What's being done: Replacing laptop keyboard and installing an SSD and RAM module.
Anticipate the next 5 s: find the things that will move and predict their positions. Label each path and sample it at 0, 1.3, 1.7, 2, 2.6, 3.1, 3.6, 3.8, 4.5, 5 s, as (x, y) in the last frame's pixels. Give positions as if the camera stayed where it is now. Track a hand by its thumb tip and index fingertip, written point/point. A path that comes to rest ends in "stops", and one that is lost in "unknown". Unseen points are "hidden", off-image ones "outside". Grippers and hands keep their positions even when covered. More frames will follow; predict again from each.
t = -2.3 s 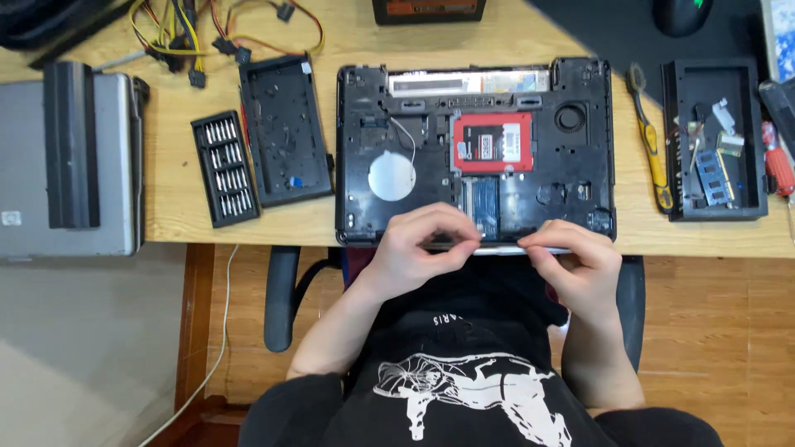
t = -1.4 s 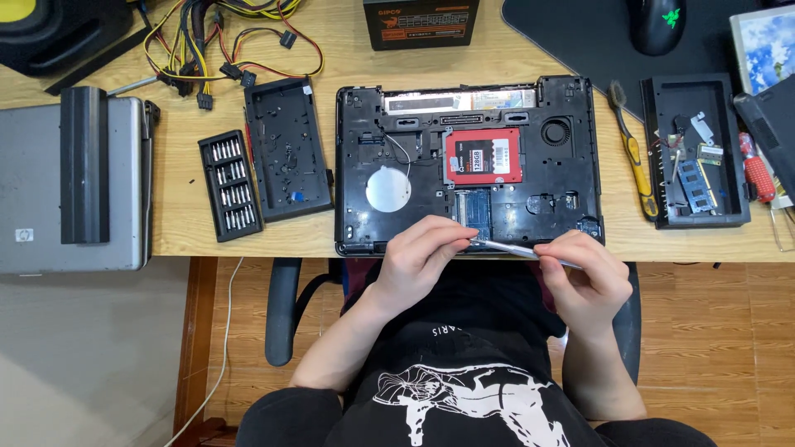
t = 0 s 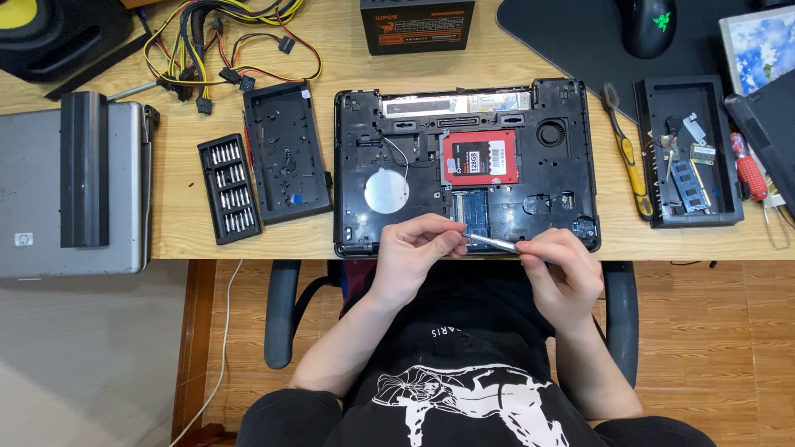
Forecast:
silver precision screwdriver: (512, 247) (510, 246) (507, 242) (509, 243) (513, 240) (532, 222) (559, 212) (566, 201) (571, 204) (597, 189)
left hand: (455, 237)/(462, 229) (456, 247)/(455, 237) (449, 230)/(455, 220) (453, 231)/(460, 222) (456, 232)/(464, 221) (410, 211)/(436, 214) (433, 251)/(434, 243) (452, 242)/(454, 234) (467, 267)/(477, 259) (371, 284)/(385, 274)
right hand: (518, 251)/(525, 244) (512, 250)/(513, 236) (511, 247)/(510, 234) (511, 248)/(511, 234) (519, 244)/(520, 231) (540, 229)/(539, 220) (573, 218)/(567, 214) (582, 208)/(575, 204) (586, 212)/(582, 209) (622, 211)/(609, 202)

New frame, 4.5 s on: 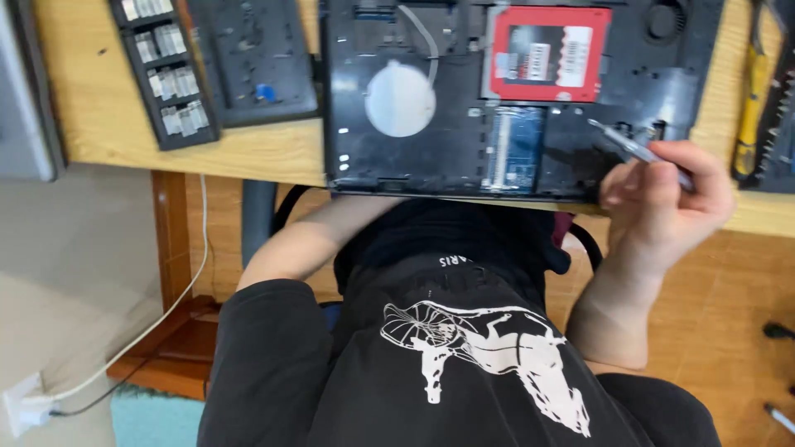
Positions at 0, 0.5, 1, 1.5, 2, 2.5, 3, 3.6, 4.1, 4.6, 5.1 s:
silver precision screwdriver: (642, 153) (670, 126) (657, 140) (648, 136) (630, 141) (635, 138) (644, 139) (645, 139) (636, 137) (573, 178) (563, 191)
left hand: (470, 196)/(481, 186) (362, 240)/(381, 224) (245, 42)/(238, 20) outside (262, 2)/outside outside (219, 6)/(204, 11) (202, 47)/(191, 46) (267, 101)/(266, 96) (489, 205)/(486, 188) (488, 192)/(491, 177)
right hand: (662, 169)/(654, 160) (693, 161)/(678, 146) (672, 154)/(666, 149) (662, 152)/(658, 149) (648, 151)/(643, 153) (648, 152)/(644, 152) (661, 149)/(655, 144) (661, 151)/(657, 145) (652, 152)/(647, 145) (584, 181)/(584, 176) (580, 195)/(581, 182)

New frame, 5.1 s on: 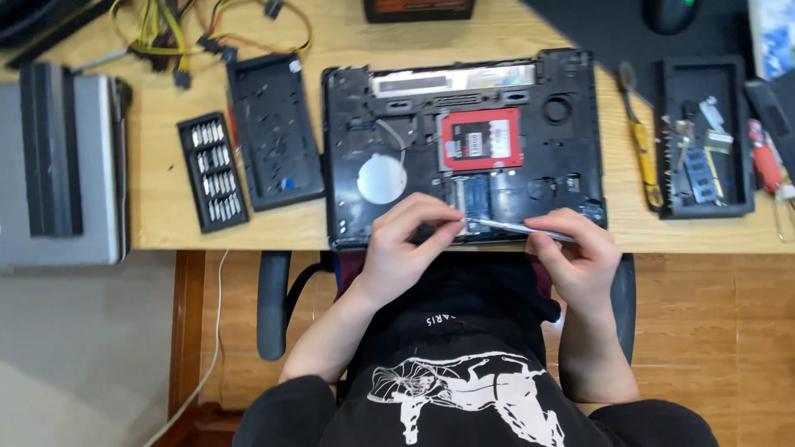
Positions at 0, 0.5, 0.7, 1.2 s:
right hand: (538, 231)/(536, 221) (533, 237)/(533, 224) (529, 240)/(530, 228) (522, 243)/(523, 232)

